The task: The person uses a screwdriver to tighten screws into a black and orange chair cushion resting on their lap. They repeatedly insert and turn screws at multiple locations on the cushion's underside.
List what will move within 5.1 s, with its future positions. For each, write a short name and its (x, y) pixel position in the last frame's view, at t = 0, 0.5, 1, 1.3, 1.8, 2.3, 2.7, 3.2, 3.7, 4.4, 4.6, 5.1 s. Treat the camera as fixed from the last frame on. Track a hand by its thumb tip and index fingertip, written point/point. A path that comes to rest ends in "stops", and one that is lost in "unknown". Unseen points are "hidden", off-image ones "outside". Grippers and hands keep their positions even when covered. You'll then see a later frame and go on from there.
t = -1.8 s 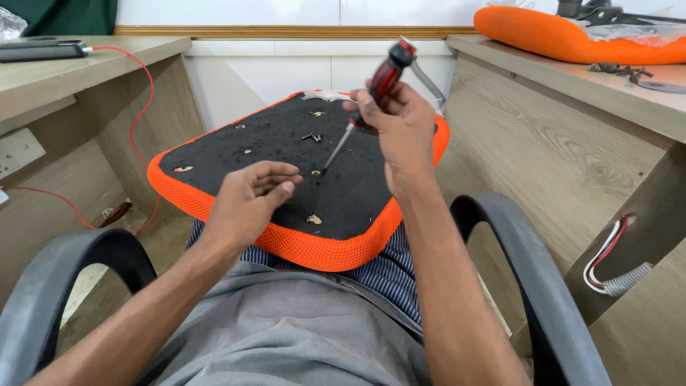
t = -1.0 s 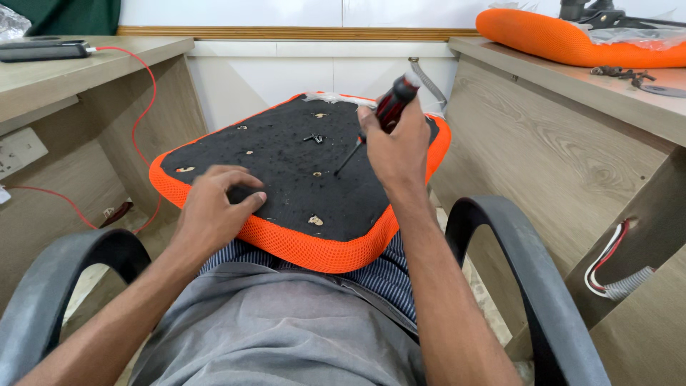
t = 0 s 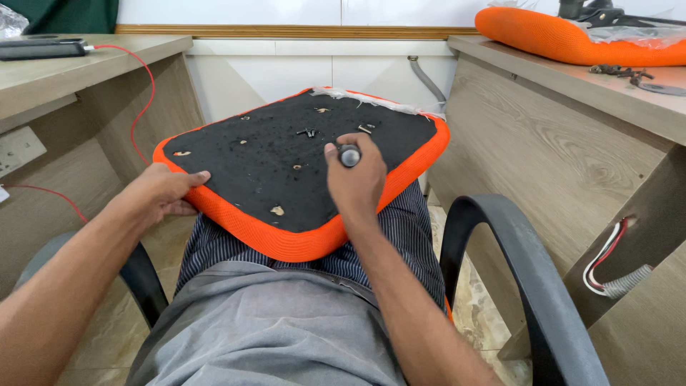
red and black screwdriver: (347, 154) (343, 153) (448, 135) (438, 160) (433, 150) (466, 159) (483, 166) (464, 133) (463, 158) (502, 165) (438, 146) (400, 170)
black and orange chair cushion: (300, 164) (298, 161) (299, 163) (302, 160) (296, 165) (299, 172) (294, 175) (301, 171) (292, 176) stops
left hand: (207, 173)/(200, 175) (272, 183)/(264, 175) (347, 219)/(300, 173) (329, 226)/(297, 170) (253, 236)/(260, 176) (207, 168)/(181, 151) (184, 174)/(141, 175) (194, 170)/(145, 174) (165, 172)/(152, 189) (149, 176)/(135, 185) (154, 177)/(137, 180) (224, 178)/(215, 168)
right hand: (329, 147)/(342, 143) (319, 139)/(332, 138) (481, 91)/(464, 107) (450, 126)/(453, 132) (412, 126)/(419, 130) (420, 162)/(449, 160) (429, 176)/(457, 172) (428, 129)/(438, 138) (421, 156)/(446, 162) (440, 159)/(472, 167) (398, 137)/(417, 124) (358, 171)/(377, 147)

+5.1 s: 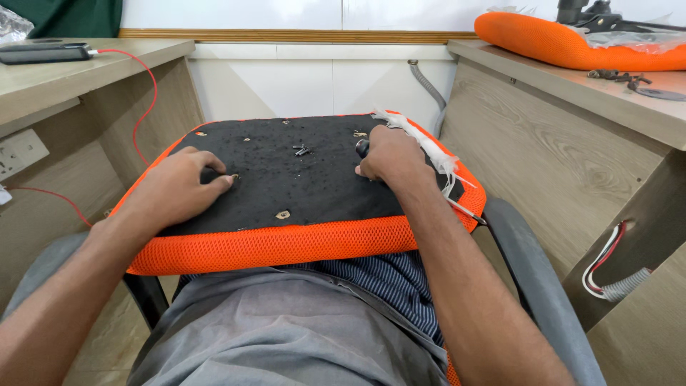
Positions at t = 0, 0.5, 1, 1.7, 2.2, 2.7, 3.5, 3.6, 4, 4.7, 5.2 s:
red and black screwdriver: (402, 173) (385, 178) (370, 177) (330, 192) (339, 187) (335, 191) (306, 118) (302, 125) (290, 115) (287, 100) (281, 100)
silver screw: hidden hidden hidden (283, 213) (283, 212) (286, 211) (289, 210) (289, 208) (284, 205) stops
left hand: (227, 181)/(219, 172) (240, 184)/(239, 177) (285, 199)/(292, 192) (277, 193)/(283, 189) (270, 210)/(283, 166) (286, 219)/(291, 186) (289, 205)/(297, 196) (291, 204)/(296, 199) (286, 198)/(294, 198) (286, 209)/(291, 195) (289, 210)/(294, 198)
right hand: (360, 173)/(378, 150) (348, 177)/(360, 166) (350, 164)/(349, 159) (279, 211)/(285, 198) (289, 211)/(292, 202) (283, 209)/(285, 200) (296, 2)/(298, 44) (292, 19)/(291, 53) (282, 153)/(270, 137) (272, 128)/(280, 116) (270, 132)/(283, 118)

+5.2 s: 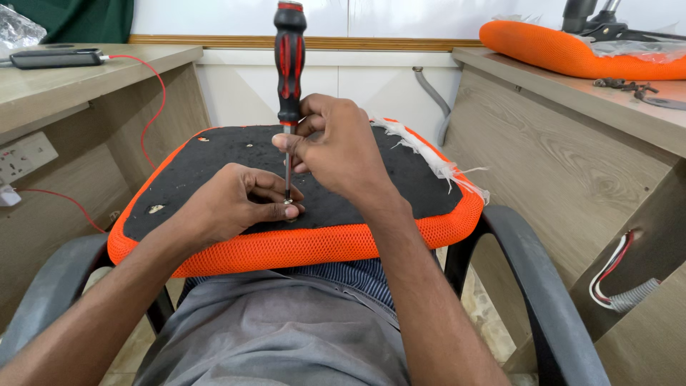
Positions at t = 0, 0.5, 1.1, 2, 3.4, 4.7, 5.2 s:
red and black screwdriver: (288, 105) (268, 106) (285, 105) (282, 103) (289, 105) (272, 107) (298, 106)
left hand: (294, 214)/(299, 202) (295, 194)/(296, 190) (289, 191)/(293, 180) (294, 187)/(301, 193) (293, 177)/(297, 185) (288, 178)/(297, 179) (300, 180)/(301, 185)
right hand: (277, 137)/(290, 123) (268, 154)/(275, 142) (276, 157)/(286, 154) (253, 111)/(254, 106) (267, 113)/(292, 101) (283, 108)/(275, 97) (276, 112)/(287, 105)

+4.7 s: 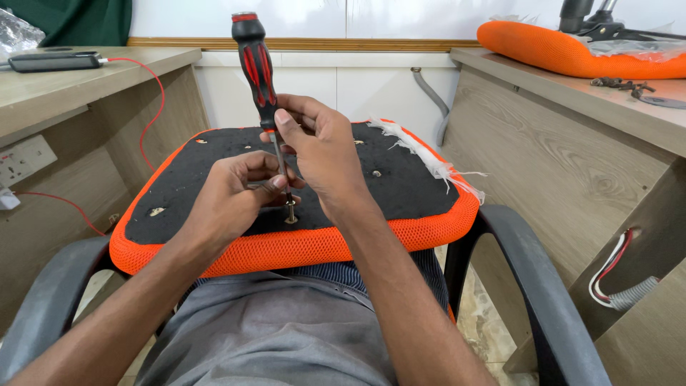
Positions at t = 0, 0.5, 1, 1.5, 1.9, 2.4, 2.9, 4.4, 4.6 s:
red and black screwdriver: (267, 109) (293, 109) (281, 108) (282, 109) (286, 109) (278, 111) (284, 111) (289, 112) (282, 113)
right hand: (278, 111)/(270, 99) (271, 115)/(283, 108) (269, 118)/(282, 103) (281, 102)/(267, 106) (273, 109)/(269, 112) (271, 123)/(278, 107) (270, 126)/(284, 112) (278, 114)/(280, 113) (300, 105)/(267, 110)

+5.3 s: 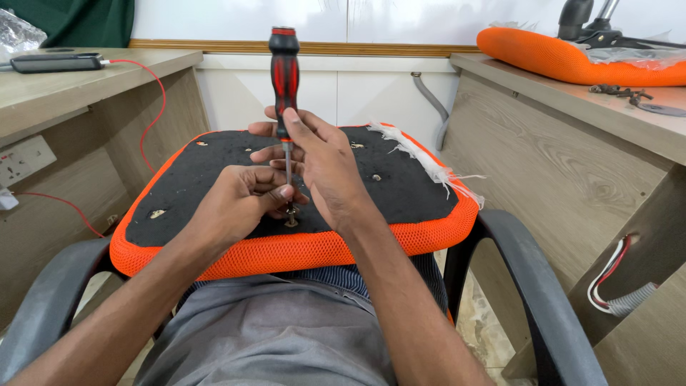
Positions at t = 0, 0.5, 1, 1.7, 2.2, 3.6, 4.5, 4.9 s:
right hand: (293, 115)/(270, 115) (277, 127)/(290, 120) (288, 114)/(277, 124) (291, 113)/(274, 119) (290, 118)/(268, 125) (294, 115)/(266, 116) (294, 112)/(266, 113) (271, 125)/(270, 118)

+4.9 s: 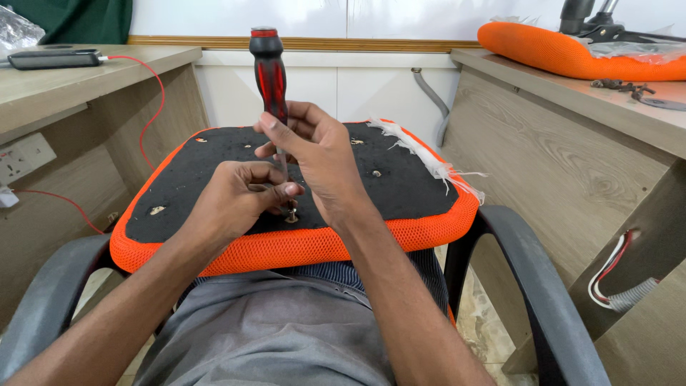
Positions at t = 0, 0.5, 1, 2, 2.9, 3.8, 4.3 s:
right hand: (268, 119)/(268, 113) (280, 117)/(289, 108) (284, 114)/(260, 103) (275, 123)/(277, 104) (273, 125)/(282, 109) (289, 114)/(269, 110) (271, 123)/(276, 109)

